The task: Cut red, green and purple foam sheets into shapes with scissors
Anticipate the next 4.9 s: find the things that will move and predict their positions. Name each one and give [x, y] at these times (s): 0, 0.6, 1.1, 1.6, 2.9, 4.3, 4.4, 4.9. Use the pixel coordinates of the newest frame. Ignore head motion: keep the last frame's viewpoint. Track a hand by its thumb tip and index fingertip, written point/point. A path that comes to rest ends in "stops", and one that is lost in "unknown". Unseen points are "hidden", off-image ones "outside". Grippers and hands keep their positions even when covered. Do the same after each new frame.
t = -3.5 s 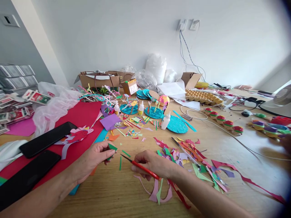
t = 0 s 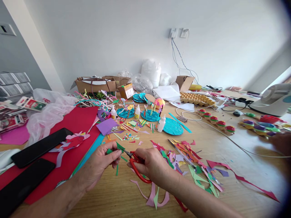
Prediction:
red-handled scissors: [135, 162] [132, 164] [130, 170] [135, 168] [143, 145] [176, 135] [183, 134] [191, 137]
small dark green foam piece: [119, 147] [117, 152] [114, 159] [110, 157] [124, 153] [123, 146] [124, 148] [126, 150]
left hand: [123, 150]/[120, 157] [122, 154]/[120, 159] [121, 162]/[118, 167] [116, 157]/[117, 154] [118, 149]/[121, 144] [126, 149]/[124, 151] [129, 151]/[126, 153] [130, 152]/[128, 155]
right hand: [130, 162]/[139, 165] [128, 165]/[136, 167] [126, 173]/[134, 175] [124, 170]/[133, 174] [134, 152]/[137, 147] [174, 137]/[176, 139] [184, 139]/[185, 141] [194, 142]/[193, 144]

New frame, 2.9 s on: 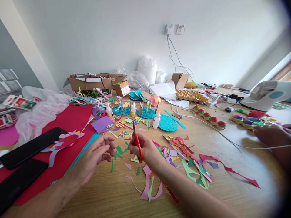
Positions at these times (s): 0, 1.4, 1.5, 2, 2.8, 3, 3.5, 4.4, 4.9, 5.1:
red-handled scissors: [137, 141] [170, 131] [177, 130] [185, 133] [134, 140] [134, 139] [141, 156] [142, 159] stops
small dark green foam piece: [119, 150] [117, 143] [118, 145] [121, 147] [122, 141] [122, 139] [118, 135] [127, 139] stops
left hand: [113, 147]/[115, 141] [120, 146]/[118, 148] [123, 147]/[120, 150] [124, 149]/[123, 152] [125, 142]/[123, 150] [126, 142]/[125, 149] [121, 139]/[121, 143] [129, 144]/[129, 149] [129, 143]/[129, 149] [127, 141]/[127, 148]
right hand: [128, 149]/[132, 144] [168, 133]/[170, 134] [178, 135]/[179, 137] [187, 138]/[186, 139] [127, 146]/[130, 142] [127, 145]/[130, 142] [134, 155]/[143, 158] [135, 160]/[145, 163] [136, 157]/[146, 162] [137, 157]/[147, 162]

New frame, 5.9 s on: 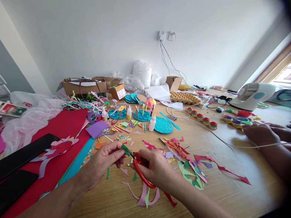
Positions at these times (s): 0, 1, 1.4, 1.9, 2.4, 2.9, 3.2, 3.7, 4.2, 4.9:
red-handled scissors: hidden [143, 170] [147, 170] [165, 158] [165, 157] [165, 158] [165, 158] [179, 151] [179, 151] [175, 151]
small dark green foam piece: [126, 149] [133, 157] [138, 158] [112, 160] [111, 163] [111, 163] [110, 169] [110, 167] stops
arch-shaped green foam scrap: [156, 164] [156, 164] [156, 164] [156, 164] [156, 164] [156, 164] [156, 164] [156, 164] [158, 164] [151, 143]
left hand: [127, 152]/[125, 157] [134, 157]/[130, 165] [139, 158]/[136, 165] [112, 159]/[107, 164] [105, 159]/[113, 159] [109, 160]/[109, 165] [105, 175]/[113, 168] [123, 158]/[123, 163] [152, 169]/[158, 171] [150, 146]/[149, 146]

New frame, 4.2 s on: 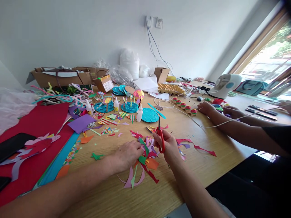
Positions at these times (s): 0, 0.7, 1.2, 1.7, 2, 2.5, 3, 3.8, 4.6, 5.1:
red-handled scissors: [161, 136] [158, 136] [150, 130] [144, 131] [144, 130] [145, 145] [156, 157] [154, 158] stops
arch-shaped green foam scrap: [144, 150] [136, 131] [131, 138] [129, 139] [129, 139] [103, 115] [129, 171] [122, 161] [133, 149] [133, 161]
yellow cutout with red and green stripes: [105, 121] [105, 121] [105, 121] [105, 121] [105, 121] [105, 121] [105, 121] [105, 121] [105, 121] [101, 112]
left hand: [139, 155]/[144, 156] [134, 134]/[134, 134] [130, 137]/[129, 141] [127, 134]/[123, 140] [128, 134]/[125, 140] [98, 117]/[95, 115] [121, 168]/[127, 177] [108, 153]/[105, 157] [99, 122]/[103, 125] [94, 113]/[98, 115]
right hand: [153, 133]/[155, 137] [146, 140]/[150, 136] [136, 136]/[141, 133] [133, 137]/[138, 134] [133, 135]/[138, 133] [148, 147]/[149, 150] [161, 154]/[160, 157] [124, 162]/[126, 164] [138, 147]/[138, 148] [127, 141]/[128, 148]

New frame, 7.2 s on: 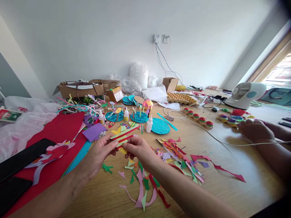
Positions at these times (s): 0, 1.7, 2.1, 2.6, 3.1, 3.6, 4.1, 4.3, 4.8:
yellow cutout with red and green stripes: [123, 136] [137, 122] [137, 121] [130, 123] [127, 124] stops
light green foam square: [121, 125] [121, 125] [121, 125] [104, 118] [93, 121] [91, 125] [118, 171] [121, 184] [116, 194]
right hand: [121, 144]/[122, 148] [135, 129]/[137, 129] [135, 127]/[136, 127] [129, 128]/[129, 127] unknown

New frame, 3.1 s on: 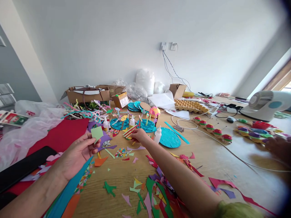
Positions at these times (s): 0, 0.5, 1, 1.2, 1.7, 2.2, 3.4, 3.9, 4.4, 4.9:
light green foam square: [97, 133] [94, 137] [122, 198] [125, 215] outside outside stops
thin purple foam scrap: [111, 147] [111, 147] [111, 147] [109, 147] [106, 151] [114, 150] [127, 168] [128, 171] [145, 149] [145, 149]
purple foam sheet: [104, 139] [104, 139] [104, 139] [104, 139] [104, 139] [104, 139] [102, 145] [102, 145] [101, 141] [100, 136]
left hand: [98, 141]/[96, 137] [95, 145]/[93, 141] [118, 203]/[116, 203] outside outside [104, 216]/outside [98, 139]/[97, 136] [97, 144]/[98, 139] unknown

